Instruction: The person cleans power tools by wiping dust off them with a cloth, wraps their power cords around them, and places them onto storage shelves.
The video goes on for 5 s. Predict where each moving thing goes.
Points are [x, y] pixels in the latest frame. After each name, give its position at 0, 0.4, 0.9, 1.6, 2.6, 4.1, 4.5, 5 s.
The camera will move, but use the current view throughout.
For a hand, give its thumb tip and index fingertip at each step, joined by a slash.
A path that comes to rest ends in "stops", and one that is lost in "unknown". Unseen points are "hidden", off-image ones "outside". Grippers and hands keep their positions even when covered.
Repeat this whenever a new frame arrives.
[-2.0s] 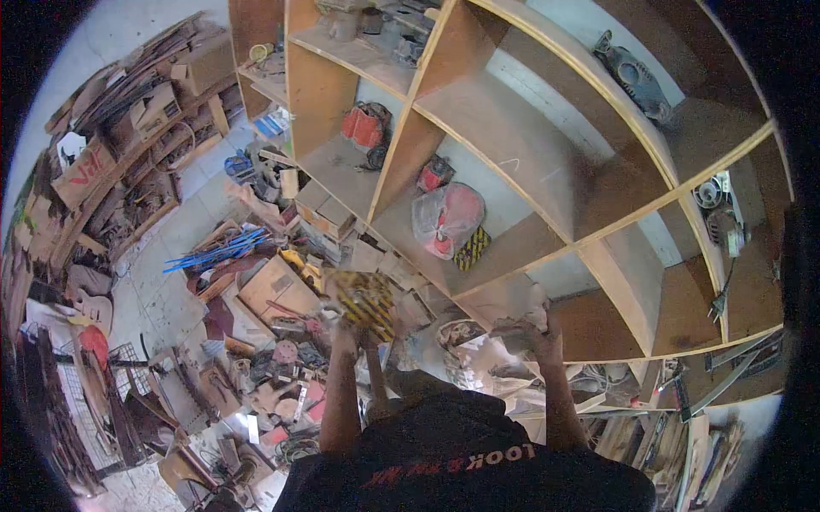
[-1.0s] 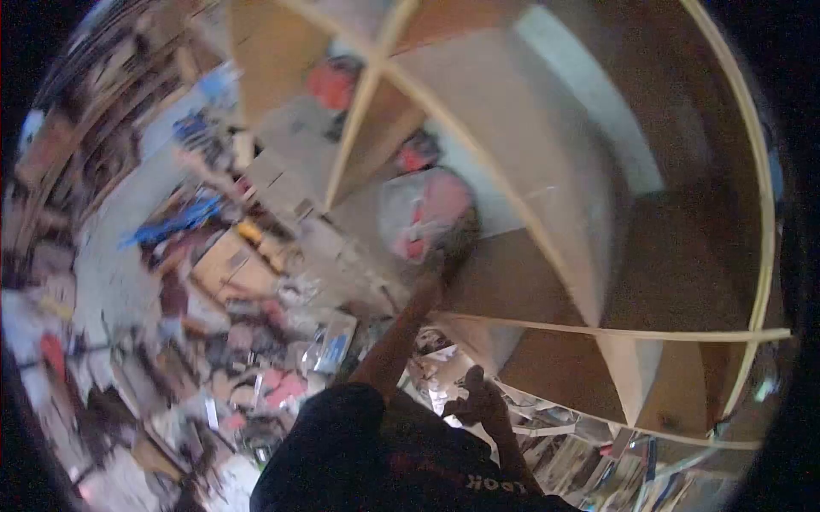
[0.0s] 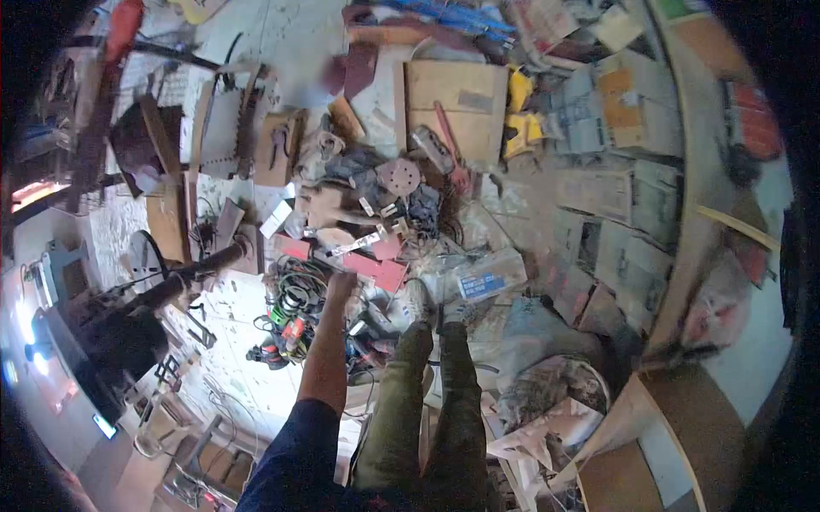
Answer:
dusty beige cloth: hidden hidden hidden [445, 441] outside [567, 394] [534, 511] outside
blue corded belt sander: [327, 209] [329, 207] [320, 234] [319, 411] outside [439, 495] outside outside
left hand: [352, 272]/[351, 270] [358, 203]/[366, 202] [308, 232]/[313, 230] [327, 399]/[327, 370] outside outside/[416, 484] outside/[468, 506] outside/[534, 502]
right hand: [499, 457]/[502, 454] [502, 428]/[505, 428] [507, 427]/[509, 425] [474, 441]/[474, 412] outside [572, 401]/[566, 395] outside/[547, 499] outside

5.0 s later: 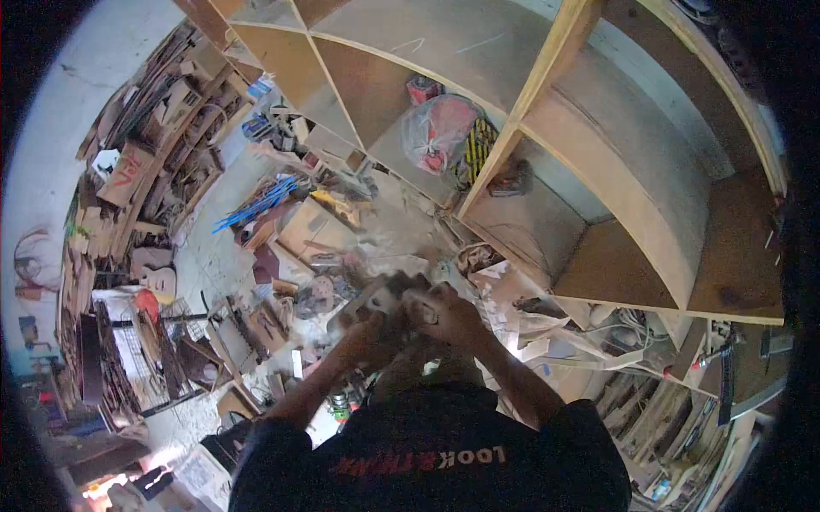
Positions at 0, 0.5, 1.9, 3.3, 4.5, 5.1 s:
dusty beige cloth: [429, 307] [439, 353] [552, 252] [551, 229] [516, 276] [463, 312]
blue corded belt sander: [379, 311] [429, 304] [535, 235] [529, 248] [491, 298] [442, 329]
left hand: [391, 336]/[391, 316] [454, 325]/[455, 312] [520, 269]/[512, 243] [493, 261]/[484, 252] [406, 316]/[409, 321] [326, 381]/[331, 391]
right hand: [417, 318]/[423, 301] [449, 360]/[444, 329] [564, 213]/[561, 221] [555, 201]/[562, 195] [535, 255]/[514, 256] [476, 288]/[462, 283]

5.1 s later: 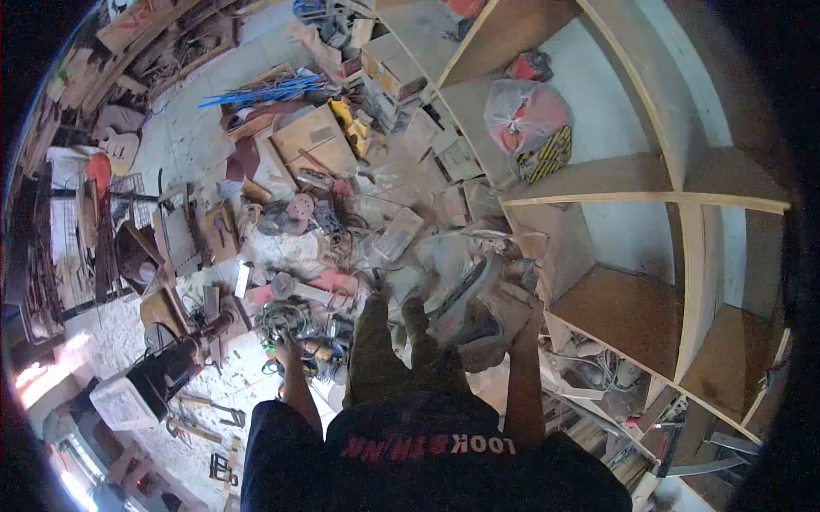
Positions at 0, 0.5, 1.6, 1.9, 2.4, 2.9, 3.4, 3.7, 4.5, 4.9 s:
dusty beige cloth: [506, 311] [458, 311] [453, 298] [413, 310] [447, 214] [510, 190] [261, 340] [341, 340] [460, 167] [501, 87]
blue corded belt sander: [477, 320] [437, 316] [390, 273] [359, 291] [313, 324] [227, 373] [219, 349] [273, 346] [236, 391] [234, 435]
left hand: [288, 323]/[290, 334] [308, 295]/[301, 305] [424, 295]/[420, 263] [392, 303]/[389, 278] [336, 328]/[333, 306] [167, 363]/[189, 350] [219, 350]/[223, 335] [281, 351]/[268, 316] [210, 394]/[210, 399] [223, 424]/[220, 426]
right hand: [533, 294]/[513, 280] [490, 283]/[470, 272] [480, 279]/[456, 274] [414, 262]/[406, 268] [456, 170]/[441, 176] [520, 160]/[500, 160] [252, 291]/[257, 313] [266, 287]/[280, 304] [462, 115]/[445, 125] [545, 62]/[529, 68]

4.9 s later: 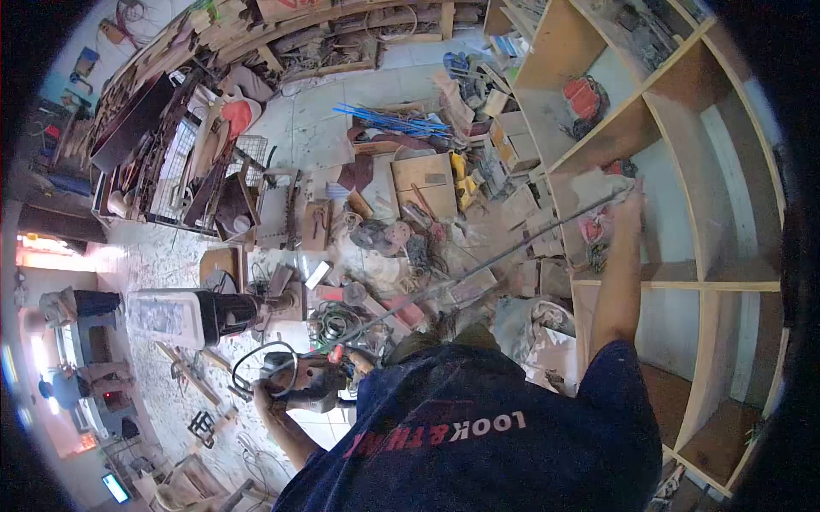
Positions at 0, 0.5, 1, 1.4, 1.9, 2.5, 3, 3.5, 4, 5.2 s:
dusty beige cloth: [598, 187] [434, 277] [444, 310] [439, 326] [436, 324] [422, 333] [434, 329] [541, 258] [637, 176] [531, 280]
blue corded belt sander: [302, 380] [330, 365] [389, 335] [399, 328] [395, 338] [391, 336] [398, 326] [378, 332] [366, 354] [360, 349]
left hand: [267, 378]/[264, 378] [315, 354]/[308, 346] [409, 337]/[410, 325] [421, 323]/[418, 319] [405, 315]/[401, 314] [412, 336]/[412, 323] [413, 331]/[416, 321] [377, 333]/[377, 327] [333, 343]/[332, 345] [343, 340]/[340, 340]
right hand: [632, 175]/[621, 177] [469, 230]/[450, 235] [411, 278]/[416, 290] [416, 308]/[415, 292] [428, 303]/[423, 309] [416, 301]/[410, 308] [441, 285]/[442, 298] [573, 218]/[554, 223] [664, 130]/[655, 139] [520, 275]/[524, 279]

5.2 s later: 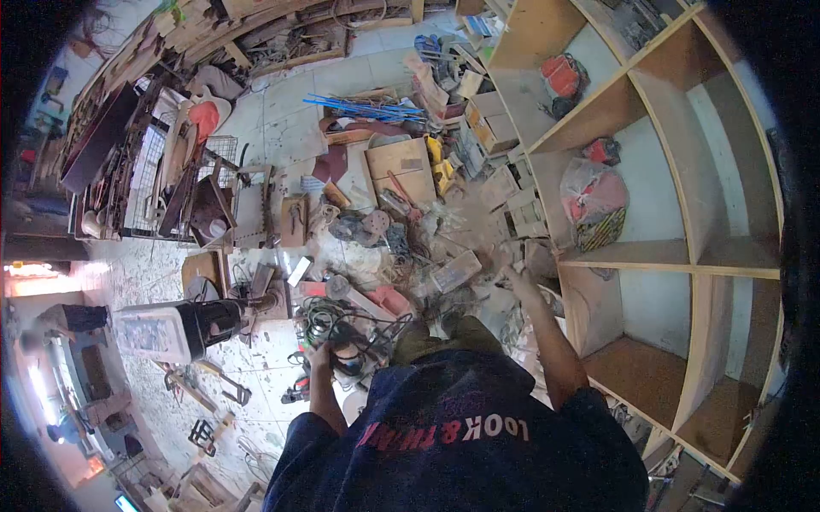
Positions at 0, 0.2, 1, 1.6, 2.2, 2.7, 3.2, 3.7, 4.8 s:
dusty beige cloth: [516, 266] [508, 288] [583, 289] [451, 271] [443, 274] [457, 289] [529, 298] [477, 299] [715, 234]
blue corded belt sander: [346, 348] [359, 338] [392, 305] [424, 303] [434, 294] [440, 286] [444, 281] [422, 251] [412, 234]
left hand: [329, 339]/[325, 339] [340, 317]/[339, 323] [374, 269]/[373, 287] [408, 257]/[415, 267] [411, 254]/[414, 267] [422, 255]/[425, 270] [419, 239]/[424, 254] [380, 199]/[408, 210] [367, 179]/[398, 183]
right hand: [505, 262]/[508, 265] [510, 275]/[518, 278] [593, 283]/[588, 289] [427, 317]/[425, 304] [470, 302]/[467, 295] [440, 305]/[438, 291] [533, 275]/[545, 263] [480, 306]/[486, 286] [612, 256]/[655, 257]

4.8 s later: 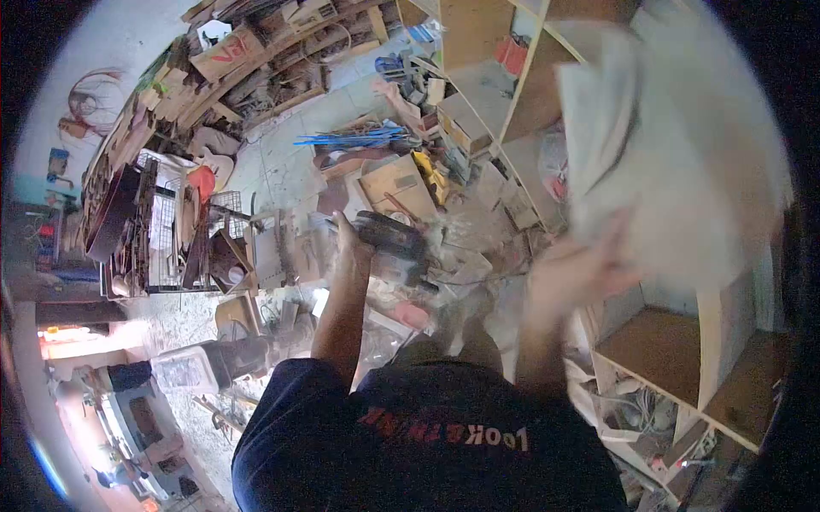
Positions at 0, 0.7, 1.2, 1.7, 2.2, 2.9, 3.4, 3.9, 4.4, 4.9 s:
dusty beige cloth: [666, 160] [710, 228] [528, 319] [628, 298] stops
blue corded belt sander: [388, 250] [399, 250] [408, 274] [404, 317] [396, 338] [420, 272] [445, 314] [421, 301] [414, 236] [448, 283]
left hand: [335, 210]/[366, 207] [352, 209]/[376, 213] [398, 237]/[406, 240] [421, 290]/[415, 283] [365, 298]/[378, 284] [369, 195]/[411, 222] [431, 251]/[428, 259] [351, 269]/[386, 240] [292, 123]/[391, 161] [404, 190]/[415, 229]
right hand: [543, 227]/[595, 214] [610, 252]/[645, 249] [544, 322]/[552, 303] [498, 285]/[505, 256] [377, 229]/[371, 217] [452, 326]/[445, 313] [558, 244]/[564, 224] [403, 228]/[402, 216] [434, 330]/[435, 323] [534, 223]/[539, 200]

